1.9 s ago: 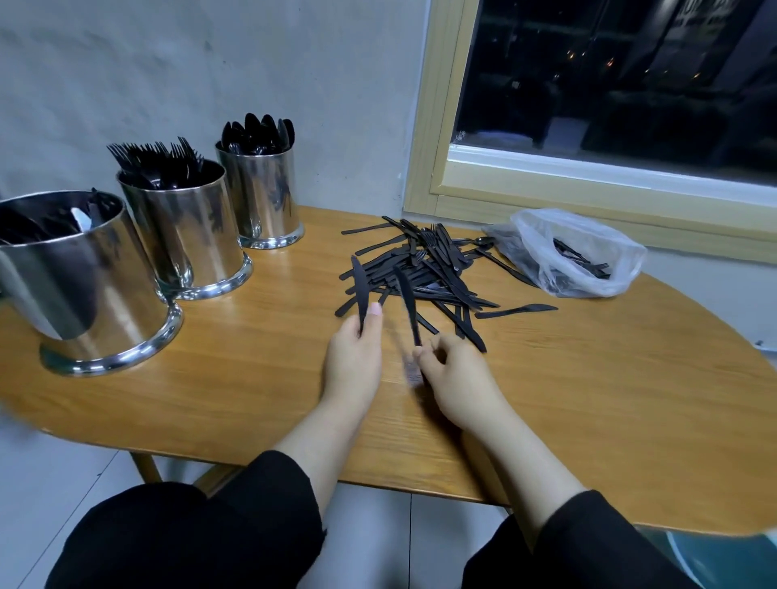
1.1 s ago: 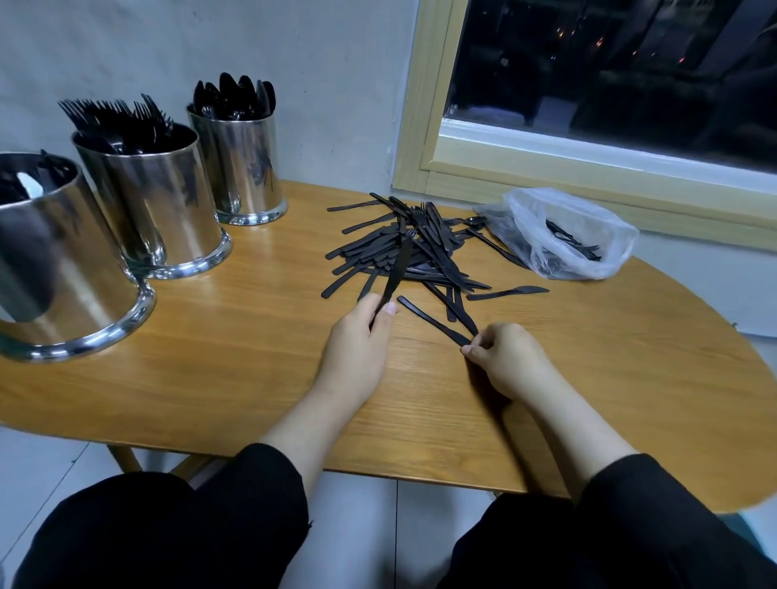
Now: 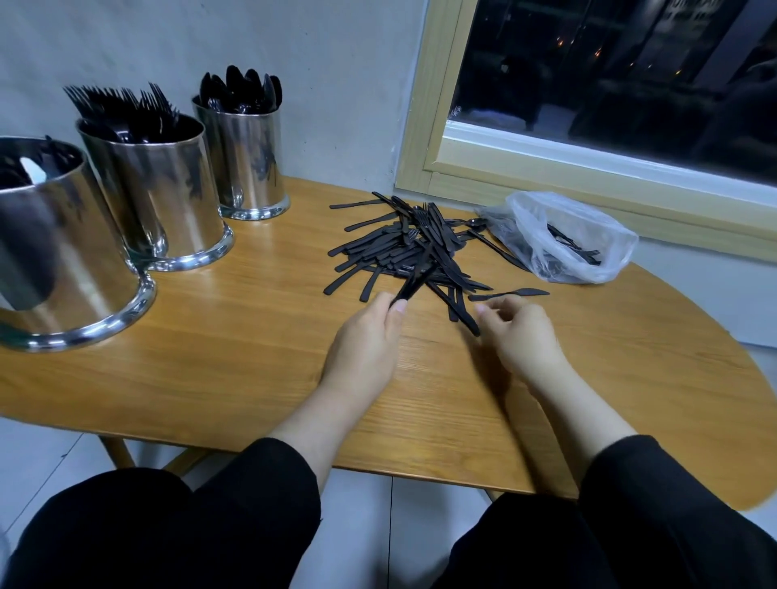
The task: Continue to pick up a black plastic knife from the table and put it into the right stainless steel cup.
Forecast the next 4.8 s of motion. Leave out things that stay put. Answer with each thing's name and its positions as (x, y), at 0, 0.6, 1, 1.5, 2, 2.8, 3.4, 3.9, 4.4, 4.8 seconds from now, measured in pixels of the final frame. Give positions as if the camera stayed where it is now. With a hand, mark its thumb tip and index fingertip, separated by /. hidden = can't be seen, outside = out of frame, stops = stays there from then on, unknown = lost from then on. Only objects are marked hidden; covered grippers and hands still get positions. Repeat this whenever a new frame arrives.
bunch of black plastic knives: (409, 289) (404, 277) (444, 280) (435, 271) (416, 252) (391, 220) (388, 221) (438, 244) (419, 229) (412, 221)
black plastic knife: (455, 308) (453, 304) (459, 273) hidden hidden hidden hidden hidden hidden hidden
black plastic knife: hidden hidden hidden hidden (466, 256) (445, 259) (441, 258) (460, 244) hidden hidden
black plastic knife: hidden hidden hidden hidden hidden hidden (432, 262) (432, 262) (447, 276) (445, 279)
left hand: (403, 302)/(400, 322) (400, 303)/(395, 323) (445, 295)/(439, 304) (439, 285)/(437, 297) (430, 261)/(431, 285) (403, 231)/(398, 256) (396, 232)/(387, 259) (428, 252)/(430, 259) (416, 246)/(412, 259) (413, 233)/(412, 253)
right hand: (476, 302)/(480, 312) (487, 316)/(493, 321) (522, 293)/(518, 275) (525, 299)/(517, 290) (534, 290)/(531, 293) (461, 266)/(478, 281) (458, 283)/(473, 282) (474, 244)/(470, 256) (473, 289)/(473, 281) (475, 285)/(471, 281)

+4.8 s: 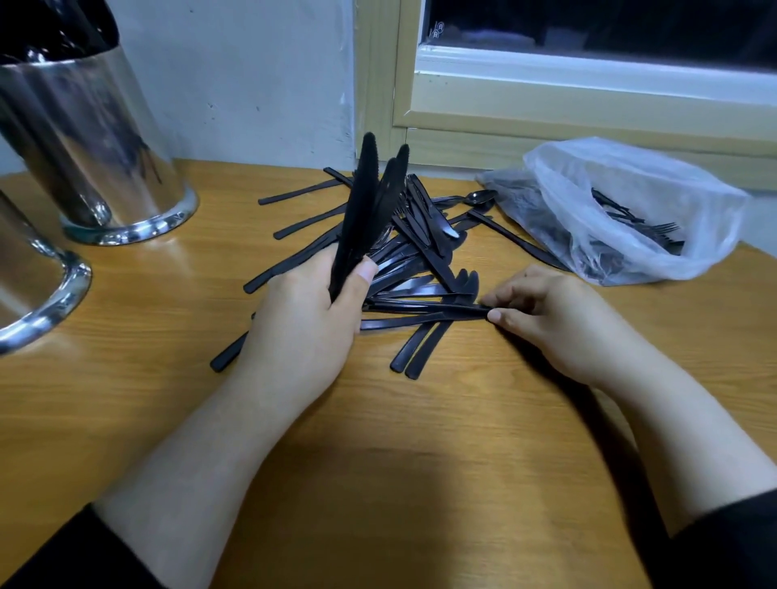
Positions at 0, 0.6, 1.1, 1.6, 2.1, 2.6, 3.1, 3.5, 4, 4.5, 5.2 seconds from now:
bunch of black plastic knives: (362, 231) (394, 255) (344, 220) (358, 225) (282, 202) (327, 201) (366, 235) (377, 240) (410, 272) (142, 221) (283, 257)
black plastic knife: (437, 308) (436, 253) hidden hidden hidden hidden hidden hidden hidden hidden hidden
black plastic knife: (432, 257) (432, 257) (432, 257) (432, 257) (432, 255) (410, 259) hidden hidden hidden hidden hidden
black plastic knife: (438, 333) (438, 333) (438, 333) (438, 333) (438, 333) (438, 333) (438, 333) (444, 314) (441, 298) hidden hidden
left hand: (365, 254)/(369, 287) (396, 284)/(397, 305) (358, 243)/(362, 297) (362, 255)/(366, 273) (310, 221)/(310, 266) (334, 227)/(354, 244) (371, 262)/(361, 304) (373, 264)/(366, 318) (398, 291)/(388, 319) (201, 236)/(206, 275) (312, 267)/(316, 298)
right hand: (486, 315)/(479, 312) (490, 282)/(501, 245) (486, 310)/(485, 317) (473, 263)/(478, 231) (444, 274)/(442, 268) (450, 257)/(441, 254) (493, 298)/(477, 275) (489, 310)/(488, 298) (452, 300)/(466, 292) (388, 280)/(380, 261) (382, 289)/(411, 287)

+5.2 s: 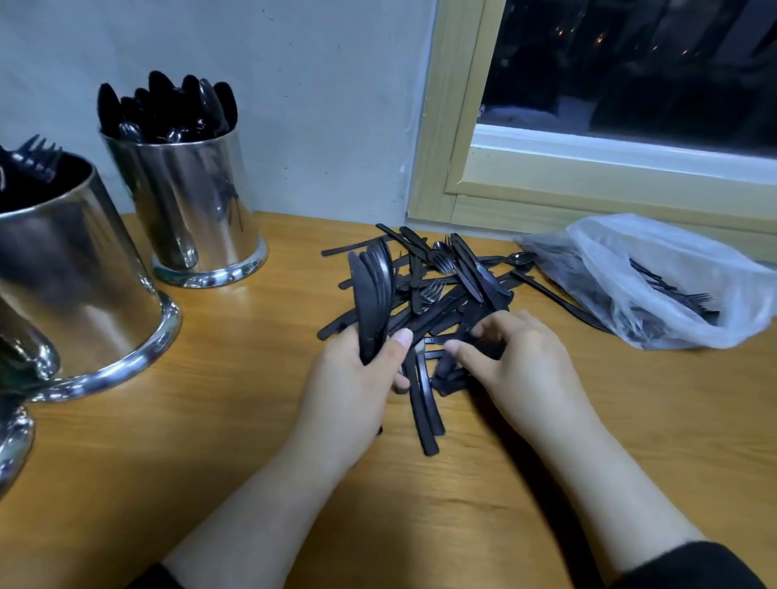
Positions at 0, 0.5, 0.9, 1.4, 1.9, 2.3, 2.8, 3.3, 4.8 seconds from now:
bunch of black plastic knives: (373, 313) (377, 305) (379, 306) (380, 305) (372, 301) (351, 298) (323, 297) (399, 312) (404, 313)
few black plastic knives: (480, 340) (490, 328) (495, 329) (489, 327) (489, 328) (443, 295) (357, 338) hidden hidden
black plastic knife: hidden hidden (488, 405) (488, 405) (488, 405) (493, 400) (500, 392) (506, 385) (491, 377)
black plastic knife: hidden hidden (477, 386) (477, 386) (477, 386) (477, 386) (477, 386) (477, 386) (510, 367)
left hand: (399, 324)/(398, 352) (406, 309)/(399, 352) (408, 311)/(398, 359) (410, 312)/(402, 361) (397, 302)/(395, 351) (400, 299)/(395, 325) (356, 286)/(372, 320) (434, 331)/(438, 344) (435, 331)/(438, 346)
right hand: (448, 344)/(472, 343) (476, 355)/(491, 320) (493, 354)/(500, 321) (491, 348)/(498, 326) (505, 347)/(502, 343) (456, 321)/(443, 308) (437, 322)/(435, 304) (532, 379)/(510, 354) (537, 390)/(543, 374)

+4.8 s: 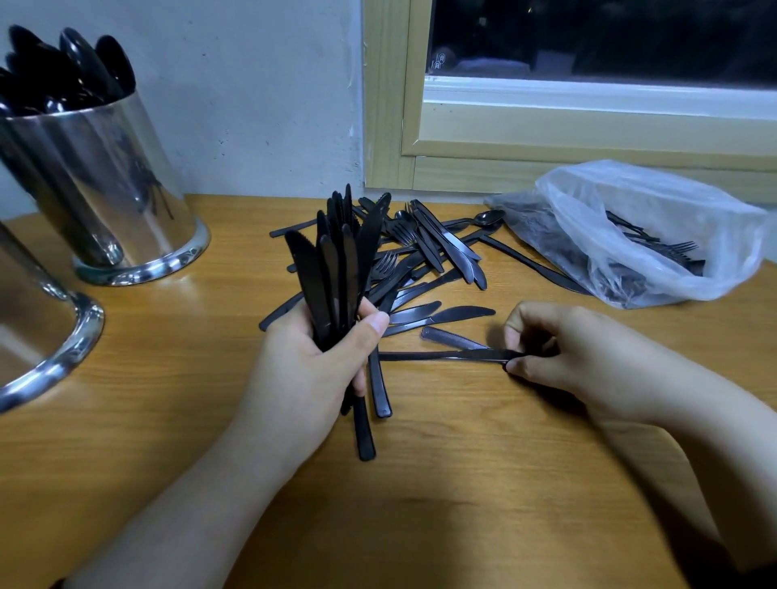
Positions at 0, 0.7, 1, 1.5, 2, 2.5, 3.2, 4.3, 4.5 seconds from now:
bunch of black plastic knives: (338, 294) (344, 289) (337, 285) (327, 278) (238, 270) (229, 246) (258, 250) (234, 244) (230, 244)
black plastic knife: (452, 356) (438, 327) hidden hidden hidden hidden hidden hidden hidden
black plastic knife: (467, 344) (473, 319) hidden hidden hidden hidden hidden hidden hidden
black plastic fork: hidden hidden hidden hidden hidden hidden (351, 270) (291, 219) (292, 218)
black plastic fork: hidden hidden hidden hidden hidden hidden hidden (382, 221) (386, 187)
right hand: (505, 365)/(510, 347) (482, 331)/(488, 329) unknown

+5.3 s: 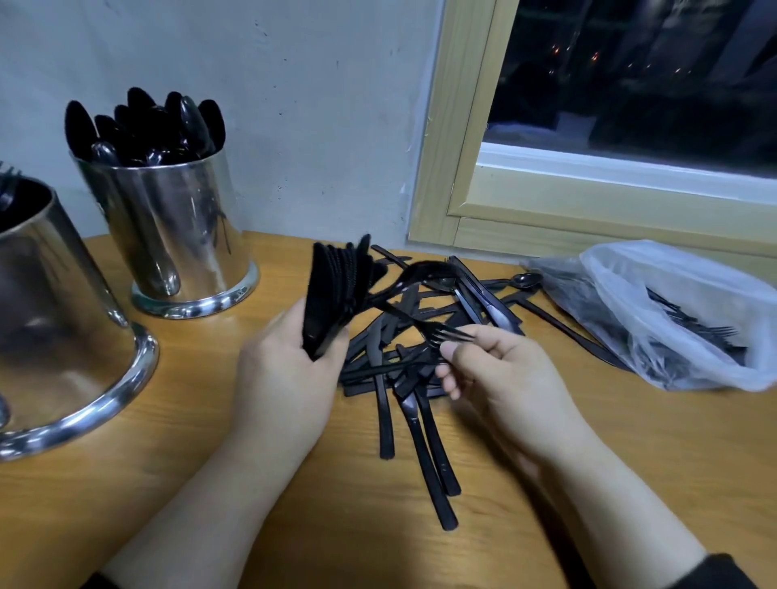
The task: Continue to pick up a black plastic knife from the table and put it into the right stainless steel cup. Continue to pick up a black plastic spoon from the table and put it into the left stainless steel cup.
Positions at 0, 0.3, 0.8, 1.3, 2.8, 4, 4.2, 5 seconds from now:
bunch of black plastic knives: (331, 304) (350, 310) (375, 327) (311, 295) (325, 294) (287, 295) (301, 300) (226, 334)
black plastic fork: (395, 288) (411, 300) (430, 316) (365, 282) (380, 274) (338, 259) (351, 266) (298, 284)
black plastic fork: (415, 321) (420, 329) (431, 335) (375, 282) (387, 276) (345, 260) (358, 267) (303, 287)
black plastic fork: hidden hidden hidden hidden (478, 297) (392, 262) (366, 271) (306, 288)
left hand: (342, 319)/(350, 323) (348, 327)/(350, 295) (388, 350)/(391, 357) (339, 313)/(346, 323) (353, 306)/(363, 298) (325, 302)/(328, 293) (337, 306)/(349, 296) (266, 339)/(286, 325)
right hand: (443, 349)/(437, 351) (445, 345)/(452, 352) (475, 321)/(472, 319) (515, 298)/(502, 335) (460, 301)/(463, 302) (382, 286)/(376, 290) (361, 297)/(343, 310) (318, 195)/(299, 192)

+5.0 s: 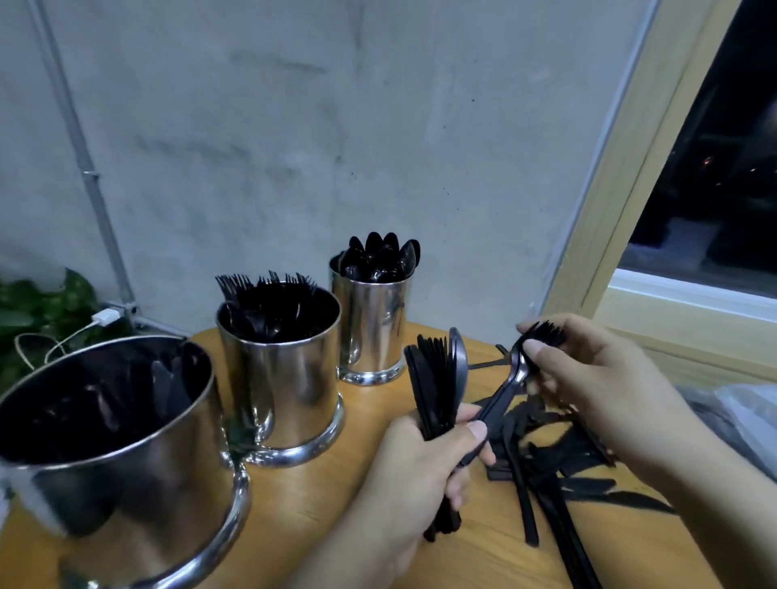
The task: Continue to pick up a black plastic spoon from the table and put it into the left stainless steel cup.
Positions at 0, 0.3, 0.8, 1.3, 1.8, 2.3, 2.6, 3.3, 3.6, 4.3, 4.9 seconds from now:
bunch of black plastic knives: (437, 413) (381, 386) outside (9, 262) (97, 409) (97, 409) hidden hidden hidden hidden hidden
black plastic fork: (504, 391) (469, 350) (299, 262) hidden hidden hidden hidden hidden hidden hidden hidden
black plastic fork: (507, 393) (472, 353) (302, 263) hidden hidden hidden hidden hidden hidden hidden hidden
black plastic fork: (510, 395) (475, 355) (306, 265) hidden hidden hidden hidden hidden hidden hidden hidden
black plastic spoon: (572, 415) (572, 415) (572, 415) (572, 415) (572, 415) (572, 415) (572, 415) (572, 415) (573, 437) (532, 434) (528, 387)
black plastic spoon: hidden hidden hidden hidden hidden hidden (661, 426) hidden hidden (665, 451) (629, 440)
left hand: (473, 424)/(486, 416) (421, 394)/(437, 391) (77, 285)/(72, 293) (79, 273)/(74, 285) (136, 328)/(98, 250) (378, 325)/(393, 300) (535, 509)/(507, 442) (582, 409)/(556, 364) (595, 428)/(588, 417) (553, 440)/(526, 412) (535, 393)/(540, 389)
right hand: (529, 338)/(514, 333) (513, 295)/(501, 303) (334, 206)/(323, 202) (183, 194)/(226, 180) (146, 292)/(161, 293) (487, 440)/(477, 441) (645, 556)/(647, 520) (627, 404)/(624, 384) (625, 410)/(608, 399) (679, 455)/(659, 430) (632, 432)/(613, 410)

